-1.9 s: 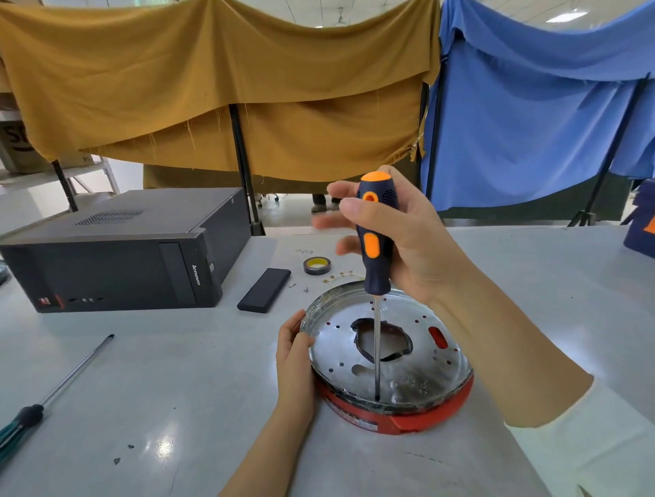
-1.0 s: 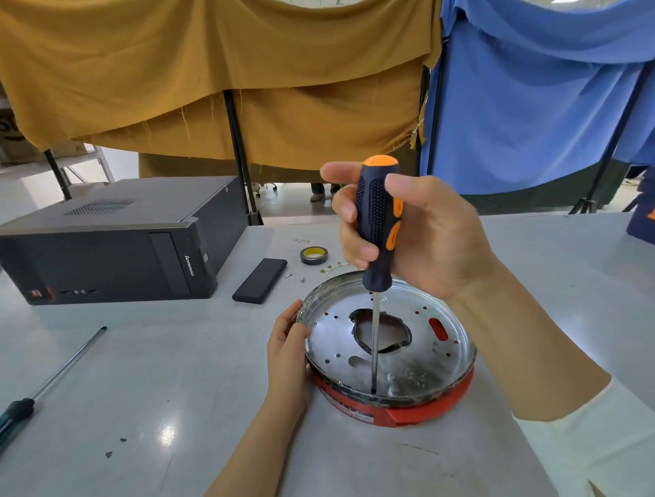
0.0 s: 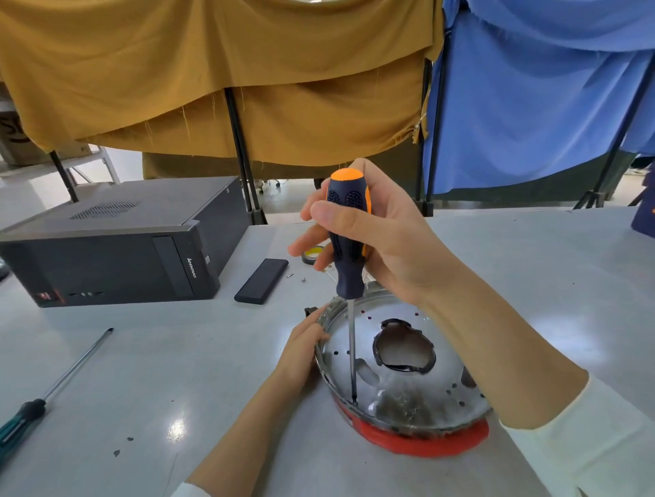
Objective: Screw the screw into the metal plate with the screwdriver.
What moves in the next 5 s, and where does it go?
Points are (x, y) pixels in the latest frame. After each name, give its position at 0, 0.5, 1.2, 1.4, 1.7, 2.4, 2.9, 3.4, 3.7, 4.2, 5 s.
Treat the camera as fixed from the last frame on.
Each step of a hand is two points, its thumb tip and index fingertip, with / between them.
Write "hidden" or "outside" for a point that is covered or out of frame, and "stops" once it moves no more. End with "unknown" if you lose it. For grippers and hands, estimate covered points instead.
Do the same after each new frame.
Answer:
navy and orange screwdriver: (350, 263) (332, 263) (334, 260) (334, 262) (337, 261) (319, 256) (326, 253) (335, 254) (319, 270) (322, 275) (326, 267)
small silver screw: (354, 402) (335, 399) (334, 396) (331, 395) (330, 393) (327, 391) (327, 392) (328, 392) (324, 390) (319, 391) (328, 394)
right hand: (311, 215)/(328, 204) (309, 209)/(295, 205) (291, 221)/(295, 203) (323, 208)/(289, 209) (304, 218)/(309, 212) (282, 204)/(291, 214) (287, 187)/(298, 198) (300, 183)/(314, 199) (275, 204)/(300, 214) (282, 206)/(304, 219) (285, 187)/(304, 207)

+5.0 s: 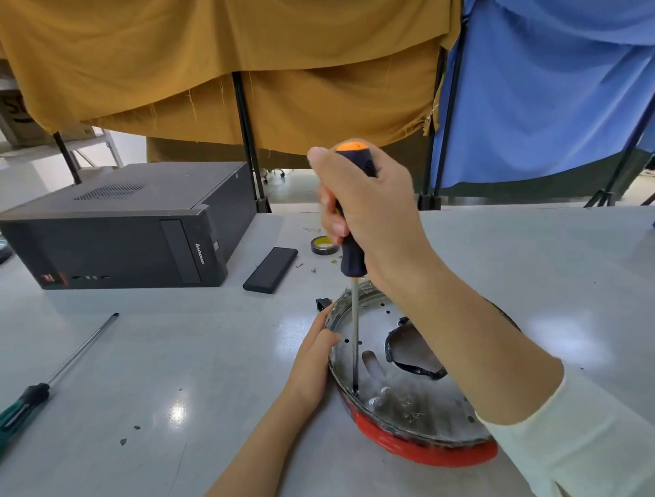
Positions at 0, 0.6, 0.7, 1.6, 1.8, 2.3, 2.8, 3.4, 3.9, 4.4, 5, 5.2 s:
navy and orange screwdriver: (353, 254) (359, 252) (358, 244) (354, 253) (361, 253) (348, 256) (349, 256) (354, 261) (359, 254) (359, 250) (355, 250) (361, 268)
right hand: (312, 166)/(333, 187) (329, 164)/(343, 183) (319, 165)/(337, 186) (315, 162)/(338, 181) (337, 157)/(347, 184) (309, 165)/(330, 190) (299, 168)/(323, 196) (303, 165)/(320, 185) (313, 168)/(332, 190) (313, 157)/(335, 191) (308, 162)/(331, 195) (315, 180)/(341, 202)

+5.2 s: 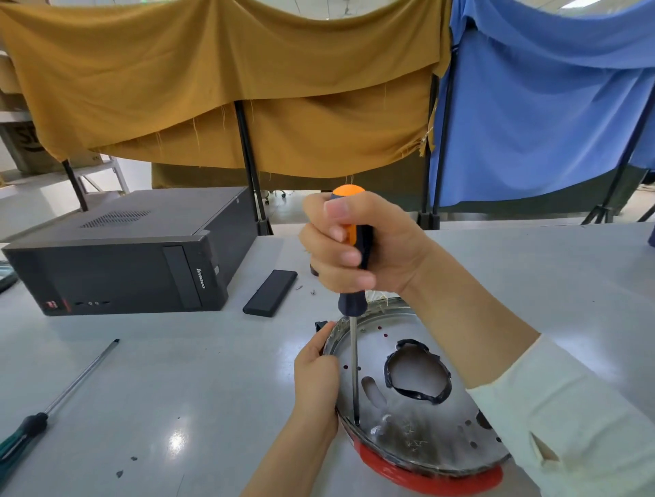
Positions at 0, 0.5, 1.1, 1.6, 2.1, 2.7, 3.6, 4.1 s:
navy and orange screwdriver: (352, 297) (343, 278) (358, 283) (352, 288) (346, 288) (353, 281) (354, 287) (352, 281)
left hand: (337, 377)/(347, 330) (333, 374)/(335, 323) (334, 377)/(340, 327) (334, 377)/(341, 328) (336, 373)/(342, 327) (335, 376)/(341, 327) (333, 380)/(343, 327) (337, 374)/(346, 325)
right hand: (307, 215)/(332, 236) (299, 207)/(313, 234) (323, 200)/(343, 227) (324, 210)/(343, 229) (304, 210)/(321, 233) (307, 225)/(318, 234) (316, 212)/(337, 226) (306, 210)/(324, 222)

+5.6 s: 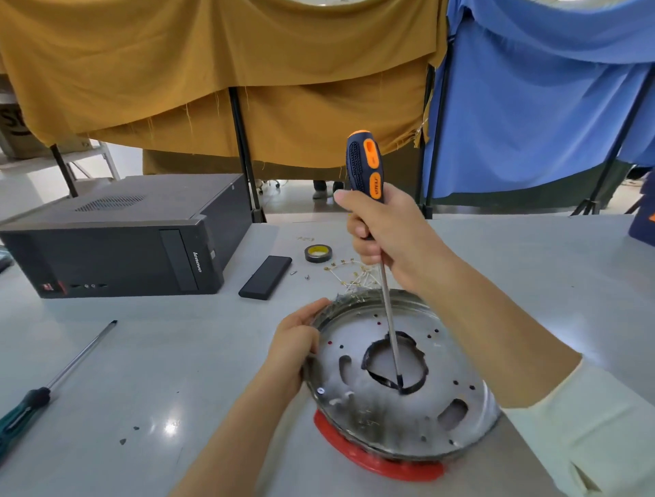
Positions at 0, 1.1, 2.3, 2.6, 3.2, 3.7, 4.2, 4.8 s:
navy and orange screwdriver: (377, 234) (433, 297) stops
round metal plate with red base: (400, 376) (376, 374) (362, 366) (361, 366) (361, 367) (363, 366) (363, 367) (387, 369)
left hand: (310, 353)/(331, 305) (287, 362)/(315, 317) (288, 342)/(302, 337) (288, 340)/(295, 344) (282, 329)/(291, 338) (285, 327)/(299, 328) (280, 327)/(290, 331) (303, 318)/(328, 322)
right hand: (336, 195)/(353, 201) (427, 297)/(448, 313) (345, 407)/(324, 356) (342, 408)/(318, 360) (336, 406)/(312, 362) (344, 406)/(314, 355) (343, 412)/(312, 360) (335, 331)/(355, 322)

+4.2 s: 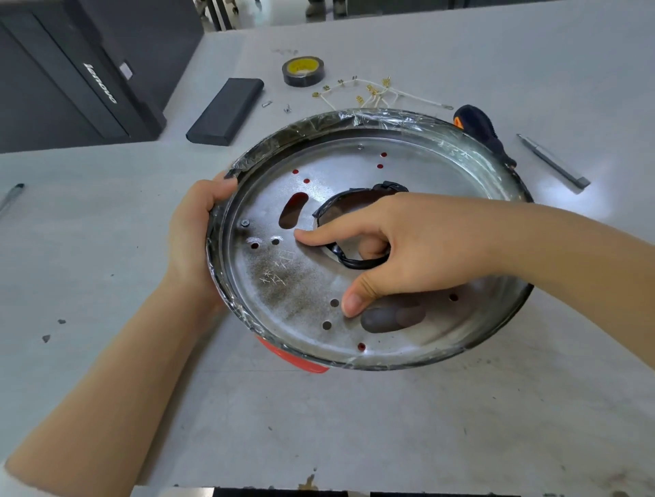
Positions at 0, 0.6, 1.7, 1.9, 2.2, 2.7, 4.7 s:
round metal plate with red base: (367, 238) (404, 238) (397, 246) (400, 246) (400, 244) (408, 253) (408, 252)
small silver screw: (288, 109) (288, 109) hidden hidden hidden hidden (426, 366)
left hand: (235, 182)/(253, 189) (271, 167)/(314, 171) (286, 110)/(291, 118) (287, 134)/(292, 140) (290, 135)/(295, 140) (270, 79)/(276, 82) (280, 215)/(324, 189)
right hand: (334, 305)/(285, 231) (325, 186)/(357, 171) (327, 182)/(362, 173) (328, 181)/(364, 171) (327, 183)/(364, 172) (334, 192)/(369, 185) (414, 376)/(420, 369)

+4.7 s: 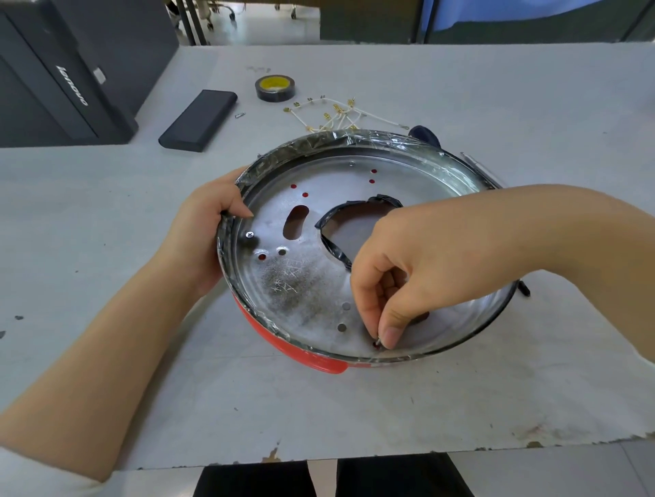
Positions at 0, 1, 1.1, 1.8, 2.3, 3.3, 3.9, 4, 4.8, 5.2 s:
navy and orange screwdriver: (426, 137) (426, 137) (426, 137) (426, 137) (426, 137) (426, 137) (432, 148) (431, 148) (446, 72) (437, 73)
round metal plate with red base: (365, 247) (368, 247) (368, 247) (369, 247) (369, 248) (368, 247) (355, 247) stops
left hand: (250, 213)/(291, 189) (251, 214)/(294, 182) (251, 214)/(295, 182) (251, 213)/(293, 183) (253, 214)/(295, 182) (253, 200)/(288, 171) (249, 203)/(274, 172) (248, 204)/(275, 173) (247, 201)/(271, 178) (246, 200)/(273, 182)
right hand: (366, 348)/(370, 341) (366, 356)/(372, 337) (366, 356)/(372, 336) (364, 346)/(365, 337) (358, 347)/(350, 322) (343, 252)/(338, 260) (438, 167)/(446, 181) (437, 165)/(451, 185) outside outside

